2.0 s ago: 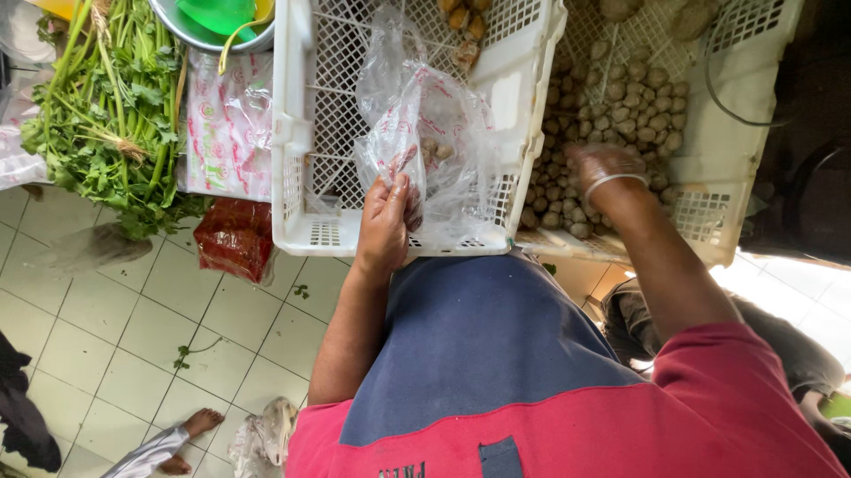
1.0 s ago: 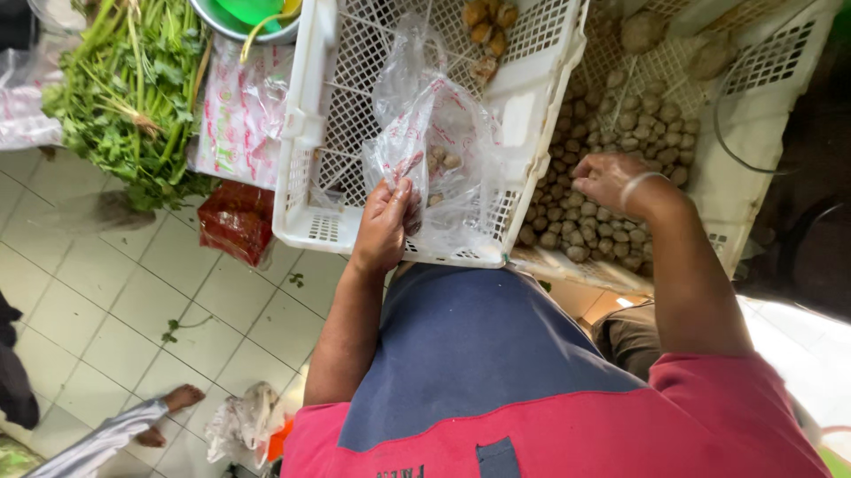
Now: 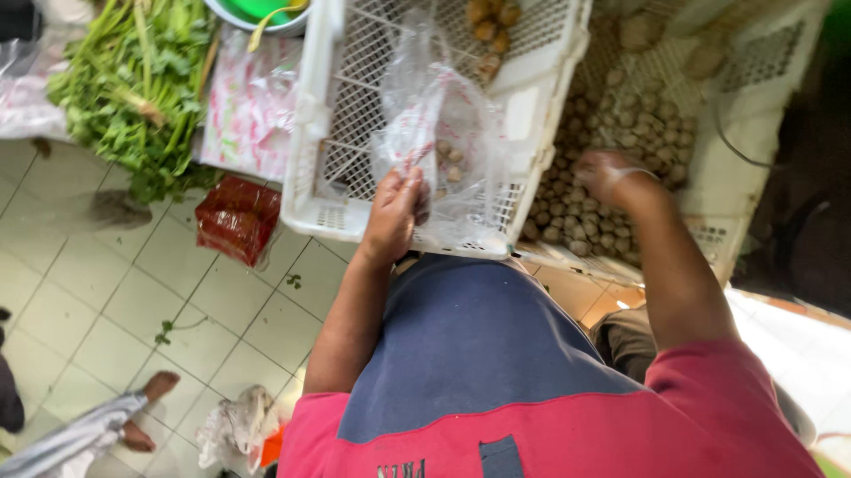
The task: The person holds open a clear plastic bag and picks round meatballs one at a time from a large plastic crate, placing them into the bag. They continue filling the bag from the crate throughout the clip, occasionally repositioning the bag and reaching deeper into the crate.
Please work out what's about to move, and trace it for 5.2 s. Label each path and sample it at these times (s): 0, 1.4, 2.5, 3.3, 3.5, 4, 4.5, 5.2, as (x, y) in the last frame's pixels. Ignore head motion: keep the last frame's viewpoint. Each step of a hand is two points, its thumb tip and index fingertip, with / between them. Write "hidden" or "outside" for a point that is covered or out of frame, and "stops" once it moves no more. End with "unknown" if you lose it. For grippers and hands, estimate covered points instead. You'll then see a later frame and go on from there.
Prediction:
left hand: (418, 171)/(429, 162) (413, 164)/(417, 171) (428, 149)/(443, 124) (435, 155)/(452, 130) (434, 155)/(448, 129) (427, 155)/(441, 129) (427, 151)/(438, 123) (428, 155)/(442, 131)
right hand: (577, 177)/(577, 171) (572, 97)/(572, 87) (542, 139)/(541, 115) (538, 143)/(543, 122) stops

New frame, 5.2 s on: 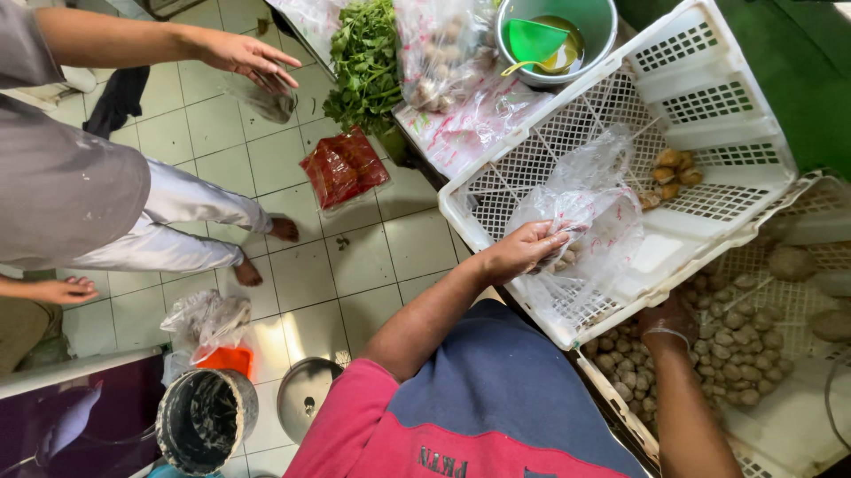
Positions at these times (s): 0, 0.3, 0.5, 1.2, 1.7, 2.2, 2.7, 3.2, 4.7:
left hand: (567, 239)/(589, 229) (567, 238)/(589, 229) (563, 239)/(585, 231) (566, 241)/(588, 233) (570, 248)/(593, 240) (572, 252)/(594, 246) (569, 257)/(591, 252) (564, 257)/(587, 252) (537, 244)/(555, 228)
right hand: (642, 292)/(657, 283) (642, 290)/(658, 281) (643, 290)/(659, 281) (642, 293)/(659, 283) (632, 341)/(658, 319) (653, 385)/(672, 379) (708, 403)/(709, 409) (708, 407)/(712, 411) (729, 315)/(747, 305)

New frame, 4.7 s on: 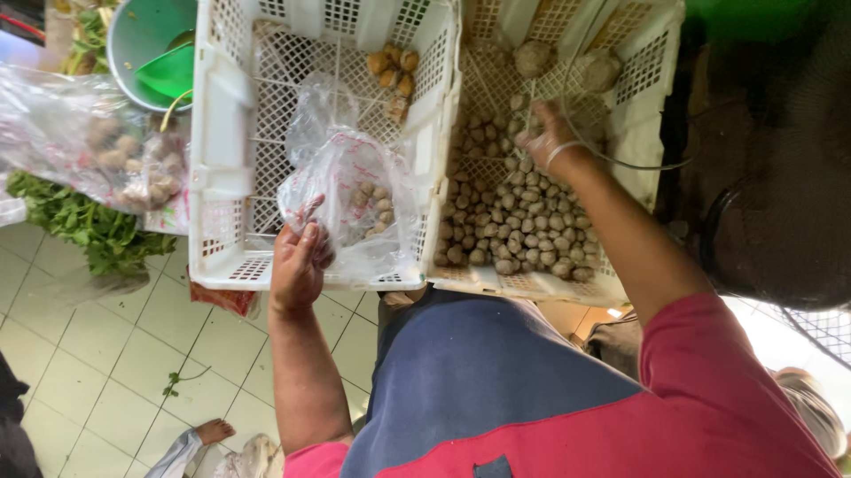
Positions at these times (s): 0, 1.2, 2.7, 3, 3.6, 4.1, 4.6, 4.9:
clear plastic bag with red print: (354, 199) (361, 201) (355, 185) (356, 183) (369, 185) (363, 183) (347, 188) (352, 198)
left hand: (314, 227)/(322, 198) (331, 230)/(343, 200) (341, 212)/(349, 185) (348, 212)/(352, 183) (375, 217)/(378, 187) (366, 221)/(366, 187) (362, 230)/(346, 201) (170, 213)/(130, 190)
right hand: (519, 133)/(529, 112) (445, 138)/(454, 107) (526, 238)/(533, 229) (542, 229)/(546, 226) (570, 228)/(572, 219) (568, 224)/(571, 218) (551, 225)/(558, 222) (548, 226)/(553, 223)

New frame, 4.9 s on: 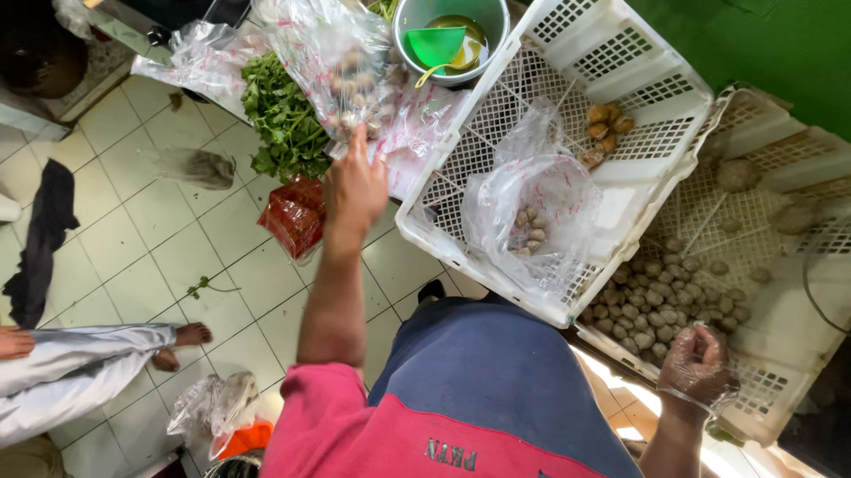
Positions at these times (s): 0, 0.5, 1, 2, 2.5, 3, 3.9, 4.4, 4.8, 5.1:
left hand: (381, 162)/(360, 128) (368, 157)/(355, 124) (426, 186)/(415, 152) (500, 234)/(498, 189) (505, 237)/(505, 198) (514, 242)/(509, 201) (497, 232)/(508, 213) (500, 226)/(511, 227) (508, 231)/(519, 233) (522, 231)/(530, 227)
right hand: (688, 335)/(692, 334) (683, 333)/(690, 331) (645, 337)/(674, 313) (679, 206)/(716, 198) (663, 271)/(661, 261) (623, 267)/(640, 248) (671, 337)/(688, 334) (691, 346)/(706, 343) (677, 340)/(690, 337) (668, 335)/(677, 330)

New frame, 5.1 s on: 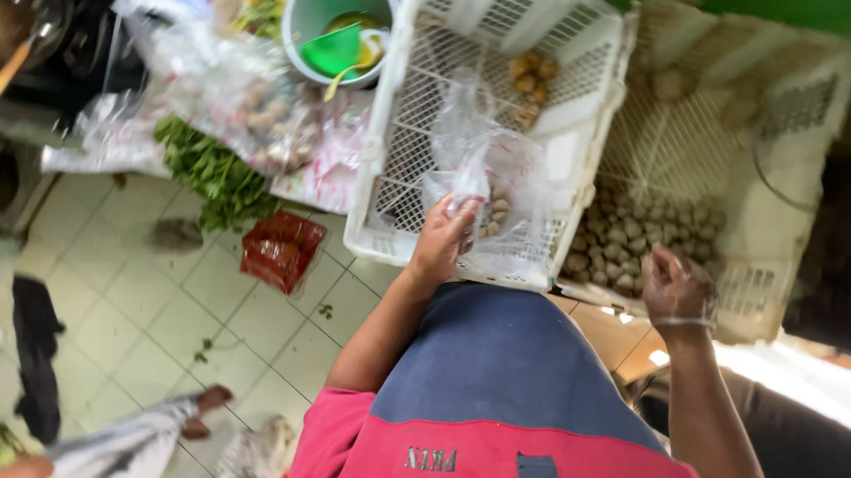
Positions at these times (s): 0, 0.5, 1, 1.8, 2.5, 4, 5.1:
left hand: (474, 206)/(482, 200) (486, 207)/(484, 184) (478, 202)/(474, 179) (482, 212)/(481, 192) (488, 222)/(481, 197) stops
right hand: (649, 260)/(657, 253) (631, 262)/(633, 246) (623, 263)/(633, 222) (594, 252)/(577, 226) (600, 283)/(595, 249) (618, 263)/(639, 223) (697, 271)/(700, 263)

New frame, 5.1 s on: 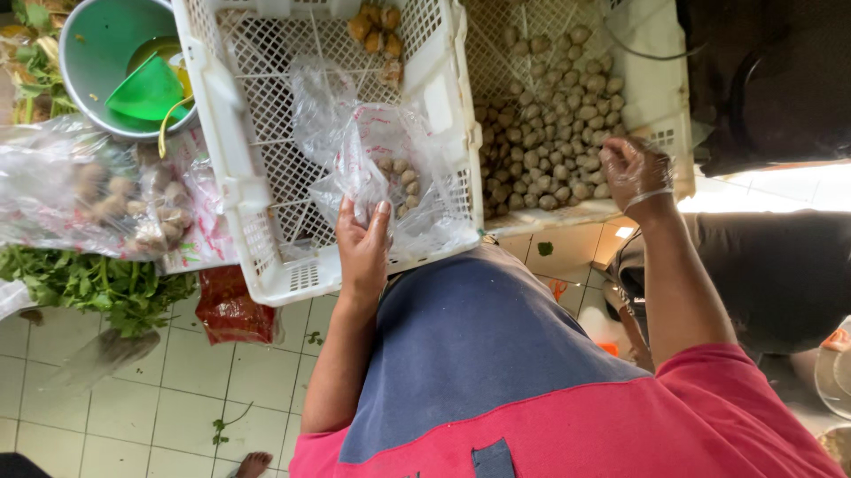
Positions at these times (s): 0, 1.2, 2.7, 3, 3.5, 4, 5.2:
left hand: (386, 205)/(371, 178) (397, 198)/(388, 179) (397, 194)/(389, 177) (392, 199)/(383, 176) (381, 209)/(367, 185) (384, 204)/(373, 177) (365, 210)/(352, 183)
right hand: (604, 154)/(605, 144) (550, 103)/(558, 51) (514, 163)/(498, 158) (492, 34)/(490, 18) (446, 24)/outside (526, 204)/(506, 176) (428, 195)/(426, 183)

